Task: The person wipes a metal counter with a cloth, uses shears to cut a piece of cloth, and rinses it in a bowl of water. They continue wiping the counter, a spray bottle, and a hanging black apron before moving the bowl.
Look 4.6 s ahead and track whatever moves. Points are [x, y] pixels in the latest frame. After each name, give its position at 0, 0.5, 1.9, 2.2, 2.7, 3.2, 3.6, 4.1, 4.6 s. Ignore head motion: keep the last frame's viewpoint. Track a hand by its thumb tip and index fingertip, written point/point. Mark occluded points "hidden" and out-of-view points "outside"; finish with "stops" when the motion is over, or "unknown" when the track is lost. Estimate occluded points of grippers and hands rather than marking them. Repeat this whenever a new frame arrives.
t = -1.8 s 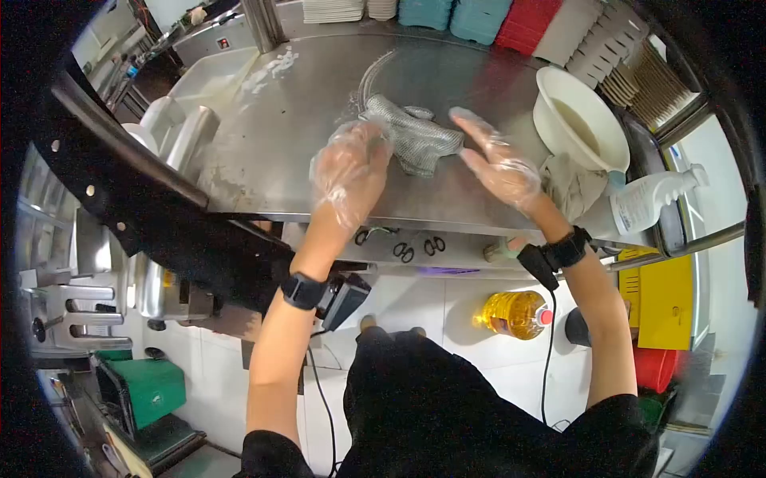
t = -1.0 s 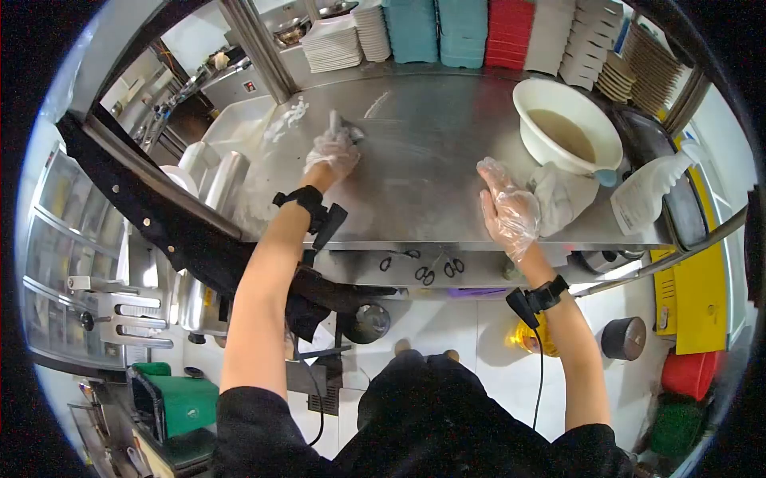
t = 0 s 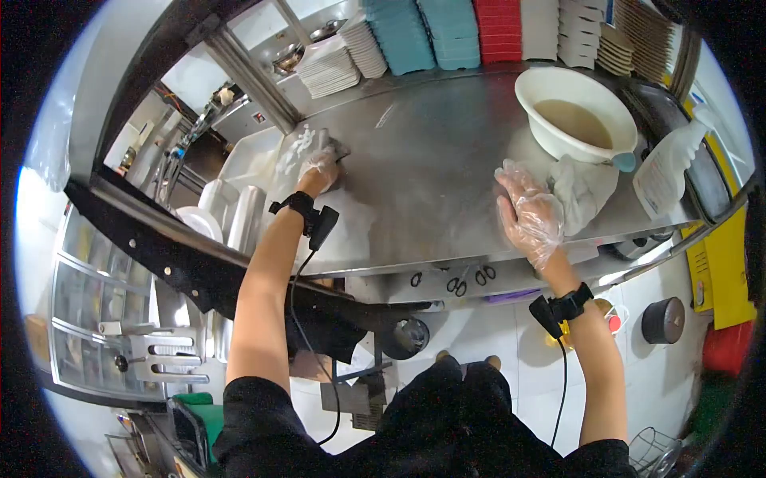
gray mesh scrubbing cloth: [328, 148] [362, 110] [481, 92] [372, 105] [437, 81] [488, 120] [449, 175] [434, 154] [507, 104]
left hand: [326, 165]/[327, 160] [366, 127]/[366, 123] [472, 110]/[471, 105] [376, 113]/[376, 103] [451, 93]/[449, 85] [489, 138]/[494, 124] [431, 177]/[434, 159] [372, 224]/[362, 204] [380, 223]/[366, 202]
right hand: [506, 199]/[502, 174] [506, 196]/[510, 171] [507, 199]/[511, 178] [510, 199]/[513, 176] [509, 199]/[514, 171] [510, 197]/[512, 174] [503, 199]/[503, 175] [430, 189]/[434, 152] [485, 109]/[492, 103]

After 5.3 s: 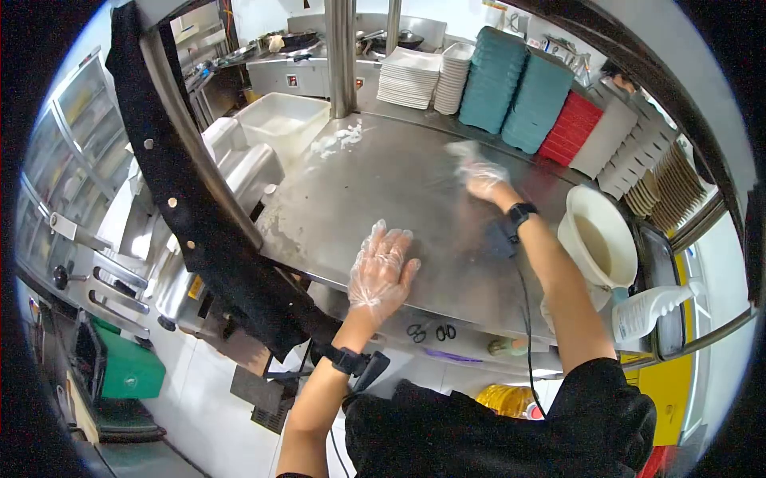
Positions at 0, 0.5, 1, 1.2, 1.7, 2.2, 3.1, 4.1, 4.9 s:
gray mesh scrubbing cloth: [469, 160] [446, 157] [479, 181] [463, 204] [449, 224] [436, 236] [425, 231] [448, 216] [456, 268]
left hand: [413, 263]/[406, 237] [416, 265]/[413, 240] [411, 263]/[410, 237] [410, 264]/[410, 239] [424, 255]/[414, 215] [410, 219]/[408, 211] [357, 221]/[358, 212] [364, 229]/[367, 220] [366, 231]/[369, 226]
right hand: [466, 174]/[465, 176] [441, 169]/[439, 165] [476, 194]/[477, 188] [471, 217]/[468, 209] [472, 206]/[454, 201] [444, 225]/[430, 213] [412, 216]/[420, 209] [464, 222]/[448, 205] [463, 291]/[460, 258]

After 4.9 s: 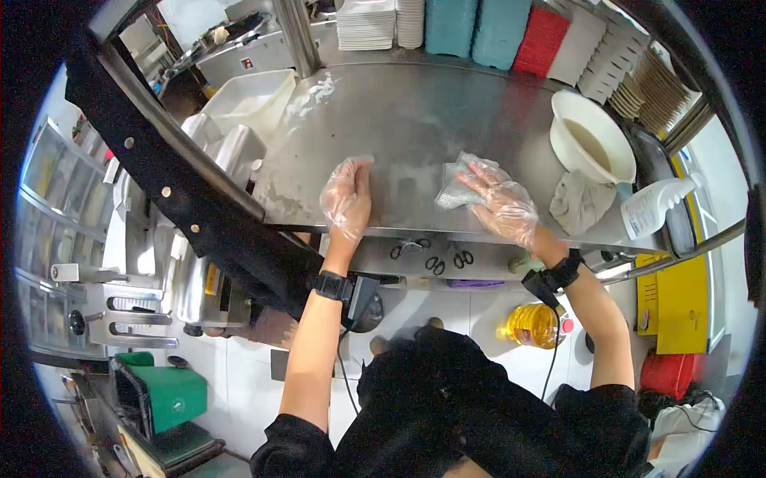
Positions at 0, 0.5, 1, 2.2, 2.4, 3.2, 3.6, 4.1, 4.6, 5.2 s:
gray mesh scrubbing cloth: [460, 185] [504, 217] [501, 216] [441, 171] [405, 164] [416, 176] [425, 173] [482, 172] stops
off-white towel: [582, 201] [582, 201] [582, 201] [582, 201] [582, 201] [492, 176] [521, 157] stops
white spray bottle: [652, 207] [652, 207] [652, 207] [652, 207] [652, 207] [652, 207] [652, 207] [653, 198] [624, 177] [611, 159]
left hand: [363, 170]/[365, 163] [361, 171]/[365, 162] [364, 169]/[365, 161] [468, 209]/[454, 170] [425, 196]/[412, 164] [430, 207]/[424, 176] [440, 203]/[431, 175] [497, 198]/[484, 174] stops
right hand: [472, 207]/[461, 175] [529, 240]/[498, 215] [524, 238]/[496, 216] [552, 201]/[573, 181] [518, 202]/[536, 177] [481, 209]/[483, 181] [531, 182]/[541, 153] [642, 215]/[655, 210] [604, 202]/[621, 193] [615, 213]/[633, 186]

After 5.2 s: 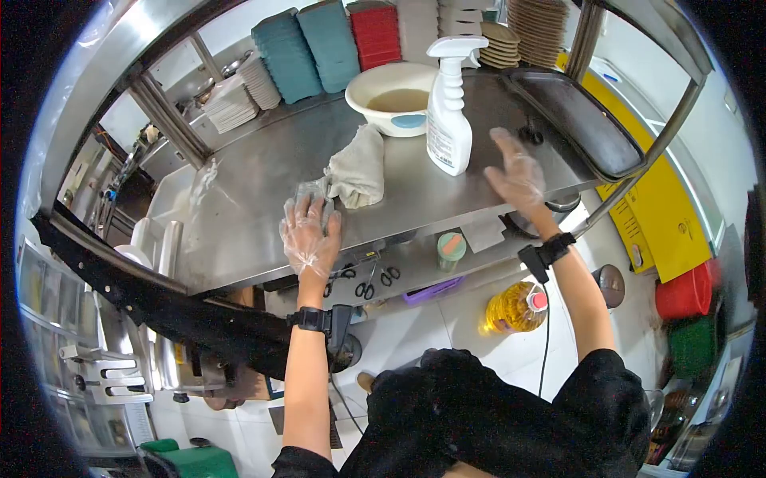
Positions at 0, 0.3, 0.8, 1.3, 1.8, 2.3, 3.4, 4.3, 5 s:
gray mesh scrubbing cloth: [312, 197] [315, 194] [324, 189] [286, 213] [308, 224] [226, 230] [233, 238] [205, 253] [205, 253]
off-white towel: [357, 168] [357, 168] [357, 168] [357, 168] [357, 168] [357, 168] [357, 168] [363, 165] [440, 267]
black-handled shears: [530, 129] [526, 134] [518, 164] [534, 191] [466, 244] [364, 275] [339, 283] [422, 256] [500, 245]
left hand: [334, 216]/[318, 200] [334, 217]/[318, 200] [334, 215]/[318, 200] [298, 227]/[290, 214] [355, 241]/[352, 220] [254, 237]/[249, 226] [293, 246]/[290, 227] [385, 182]/[355, 147] [414, 279]/[415, 263]
right hand: [489, 169]/[497, 130] [526, 147]/[531, 124] [512, 192]/[516, 163] [543, 202]/[540, 190] [459, 250]/[460, 233] [379, 278]/[375, 260] [355, 284]/[348, 266] [431, 262]/[432, 243] [503, 263]/[509, 241]

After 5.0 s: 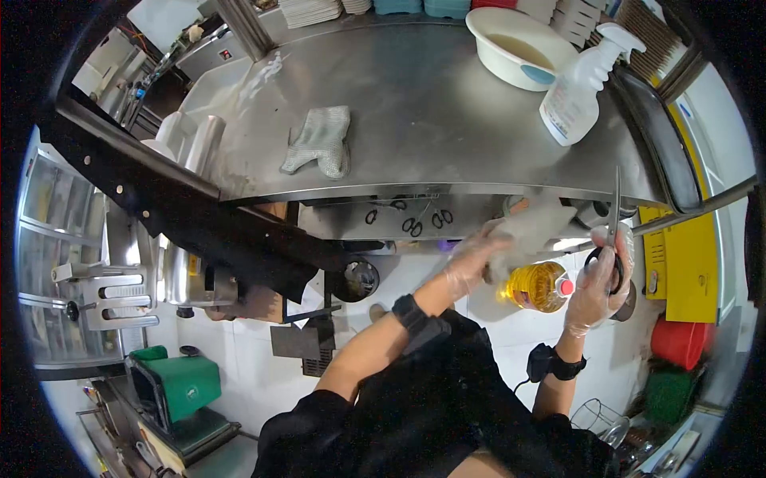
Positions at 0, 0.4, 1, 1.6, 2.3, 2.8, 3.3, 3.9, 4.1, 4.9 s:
off-white towel: [529, 233] [434, 214] [275, 232] [334, 109] [334, 108] [334, 107] [304, 93] [309, 106] [314, 103] [275, 75]
white spray bottle: [578, 93] [578, 93] [578, 93] [578, 93] [578, 93] [578, 93] [578, 93] [578, 93] [581, 88] [618, 100]
black-handled shears: [612, 239] [588, 236] [544, 234] [485, 222] [468, 210] [462, 208] [515, 191] [503, 142] stops
left hand: [507, 238]/[506, 221] [402, 195]/[419, 189] [241, 230]/[246, 217] [353, 130]/[342, 101] [354, 130]/[341, 103] [355, 129]/[339, 100] [309, 90]/[298, 76] [306, 102]/[306, 91] [318, 116]/[317, 110] [247, 76]/[261, 70]
right hand: [602, 255]/[613, 236] [585, 249]/[593, 229] [538, 238]/[544, 218] [486, 227]/[487, 209] [459, 221]/[458, 201] [450, 216]/[446, 196] [505, 196]/[511, 174] [498, 157]/[517, 117] [552, 125]/[578, 109] [581, 104]/[593, 106]

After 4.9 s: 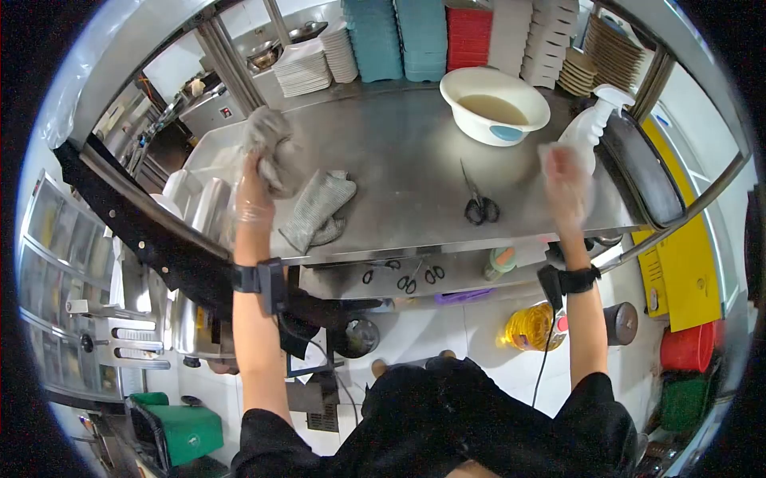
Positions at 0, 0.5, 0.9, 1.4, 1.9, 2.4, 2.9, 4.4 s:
off-white towel: [275, 149] [360, 171] [406, 154] [501, 100] [522, 101] [512, 104] [518, 91] [505, 93]
white plastic bowl: [493, 106] [493, 106] [498, 122] [497, 130] stops
left hand: [251, 151]/[263, 145] [346, 167]/[357, 163] [394, 148]/[401, 146] [500, 118]/[492, 78] [521, 84]/[461, 90] [530, 71]/[525, 70] [530, 69]/[515, 56] [527, 75]/[503, 91]
right hand: [545, 153]/[557, 152] [512, 134]/[500, 143] [505, 154]/[493, 167] [501, 104]/[502, 72] [520, 102]/[523, 85] [530, 63]/[503, 81] [524, 85]/[514, 86] [515, 71]/[505, 82]

